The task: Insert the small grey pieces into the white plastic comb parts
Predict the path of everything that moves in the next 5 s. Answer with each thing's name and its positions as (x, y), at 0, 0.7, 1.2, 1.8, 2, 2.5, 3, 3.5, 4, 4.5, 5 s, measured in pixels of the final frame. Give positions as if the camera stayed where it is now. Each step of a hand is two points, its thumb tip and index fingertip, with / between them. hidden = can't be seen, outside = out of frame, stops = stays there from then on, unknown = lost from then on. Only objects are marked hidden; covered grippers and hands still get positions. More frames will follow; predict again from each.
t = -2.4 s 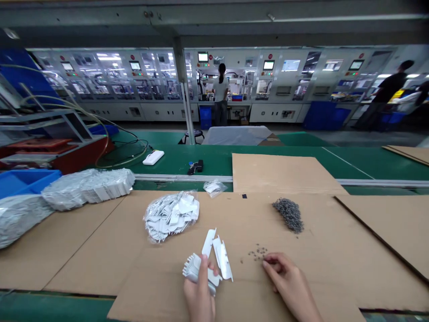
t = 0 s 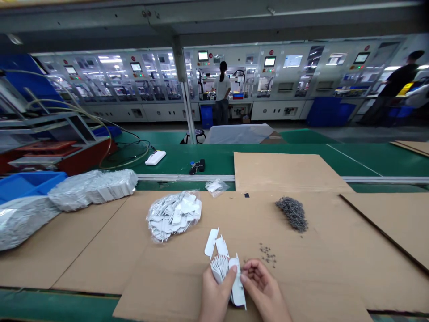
left hand: (235, 267)/(230, 263) (233, 266)/(229, 260) (235, 265)/(231, 262) (234, 265)/(229, 263) (235, 266)/(230, 264) (237, 267)/(232, 265) (226, 260)/(224, 258) (220, 259)/(222, 254) (233, 262)/(229, 260) (234, 263)/(229, 261) (236, 264)/(231, 263)
right hand: (244, 276)/(245, 271) (245, 286)/(243, 286) (247, 286)/(243, 284) (244, 285)/(246, 289) (247, 284)/(247, 290) (244, 279)/(246, 287) (257, 272)/(258, 280) (273, 270)/(274, 269) (273, 265)/(274, 265) (254, 281)/(252, 279) (246, 286)/(244, 288)

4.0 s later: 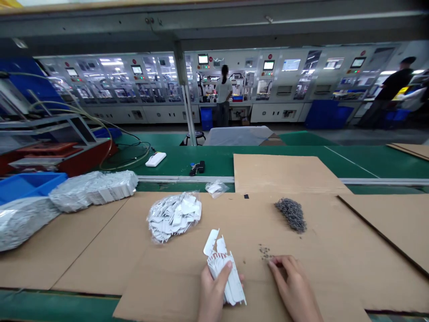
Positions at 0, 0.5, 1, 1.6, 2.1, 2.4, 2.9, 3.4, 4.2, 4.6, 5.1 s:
stack of white plastic comb parts: (225, 276) (223, 272) (223, 272) (223, 272) (223, 271) (218, 269) (205, 274) (221, 270) stops
left hand: (233, 261)/(228, 260) (234, 263)/(228, 261) (235, 264)/(230, 264) (235, 264)/(230, 264) (236, 264)/(230, 265) (229, 260)/(224, 259) (207, 261)/(208, 259) (234, 262)/(230, 264) (238, 263)/(232, 264) (238, 265)/(232, 264) (241, 266)/(235, 263)
right hand: (272, 265)/(272, 265) (253, 280)/(251, 279) (245, 285)/(244, 287) (243, 278)/(244, 281) (243, 277)/(244, 285) (246, 276)/(247, 283) (274, 261)/(275, 259) (279, 265)/(278, 263) (279, 265)/(277, 264) stops

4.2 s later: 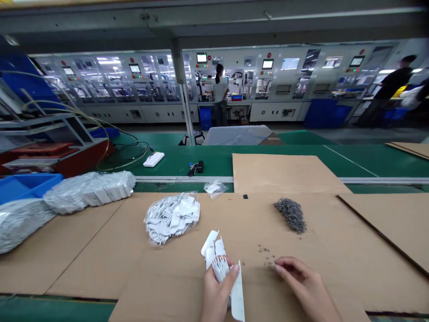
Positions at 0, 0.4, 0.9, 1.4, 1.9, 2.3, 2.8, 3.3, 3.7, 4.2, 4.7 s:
right hand: (279, 268)/(277, 266) (280, 268)/(277, 267) (279, 269)/(277, 269) (255, 288)/(252, 292) (249, 283)/(250, 280) (249, 282)/(246, 284) (249, 282)/(249, 283) (248, 290)/(250, 286) (249, 290)/(248, 290) (247, 284)/(248, 291) (245, 280)/(246, 288)

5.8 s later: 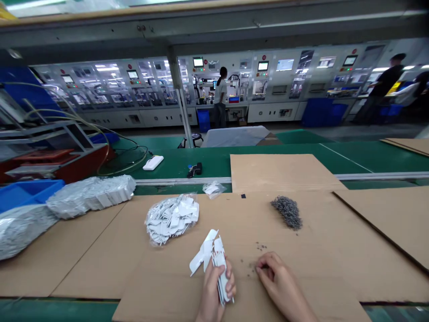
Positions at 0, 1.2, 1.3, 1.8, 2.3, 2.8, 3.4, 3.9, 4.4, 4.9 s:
stack of white plastic comb parts: (221, 276) (220, 272) (219, 272) (219, 268) (219, 265) (219, 270) (219, 273) (224, 275) (207, 257) (228, 279)
left hand: (227, 265)/(227, 259) (227, 260)/(220, 246) (227, 260)/(222, 247) (227, 262)/(223, 253) (228, 260)/(225, 254) (231, 263)/(226, 258) (231, 265)/(227, 261) (236, 268)/(232, 263) (217, 253)/(212, 254) (235, 268)/(234, 265)
right hand: (260, 268)/(259, 270) (253, 263)/(249, 262) (252, 263)/(248, 265) (258, 264)/(254, 264) (258, 267)/(254, 267) (244, 282)/(241, 282) (242, 281)/(239, 280) (243, 281)/(244, 273) (262, 275)/(261, 269) (258, 275)/(256, 276)

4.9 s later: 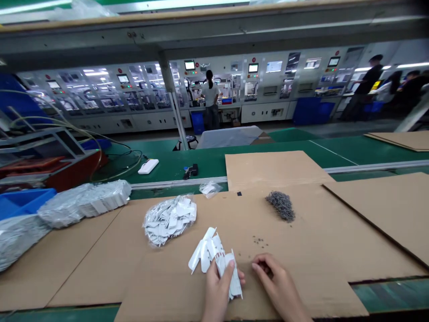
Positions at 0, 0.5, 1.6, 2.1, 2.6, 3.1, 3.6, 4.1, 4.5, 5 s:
stack of white plastic comb parts: (227, 272) (227, 275) (226, 275) (225, 274) (225, 275) (225, 275) (224, 274) (225, 274) (212, 270) (229, 275)
left hand: (234, 261)/(233, 260) (237, 264)/(235, 267) (234, 263)/(233, 264) (233, 264)/(232, 264) (234, 264)/(232, 263) (234, 265)/(233, 268) (233, 263)/(231, 268) (234, 263)/(233, 268) (215, 257)/(211, 255) (234, 261)/(233, 262)
right hand: (255, 266)/(254, 268) (244, 271)/(245, 280) (239, 269)/(242, 277) (245, 268)/(242, 277) (241, 274)/(242, 280) (239, 273)/(241, 279) (240, 277)/(242, 284) (241, 274)/(243, 281) (252, 261)/(252, 265) (269, 245)/(269, 247)

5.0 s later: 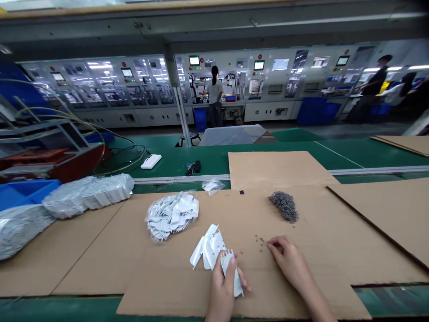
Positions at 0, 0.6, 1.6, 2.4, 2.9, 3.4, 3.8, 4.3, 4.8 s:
stack of white plastic comb parts: (231, 272) (230, 270) (228, 267) (232, 268) (230, 268) (215, 266) (226, 270) (233, 267) (235, 267)
left hand: (236, 259)/(235, 259) (235, 258)/(234, 258) (240, 258)/(236, 260) (243, 261)/(238, 254) (240, 259)/(236, 253) (218, 254)/(211, 244) (228, 257)/(227, 249) (237, 257)/(235, 251) (242, 258)/(240, 252)
right hand: (271, 245)/(270, 246) (261, 262)/(263, 264) (251, 272)/(250, 277) (249, 265)/(250, 272) (245, 272)/(248, 278) (261, 253)/(261, 255) (263, 246)/(262, 248) (252, 269)/(251, 278) (250, 272)/(250, 283)

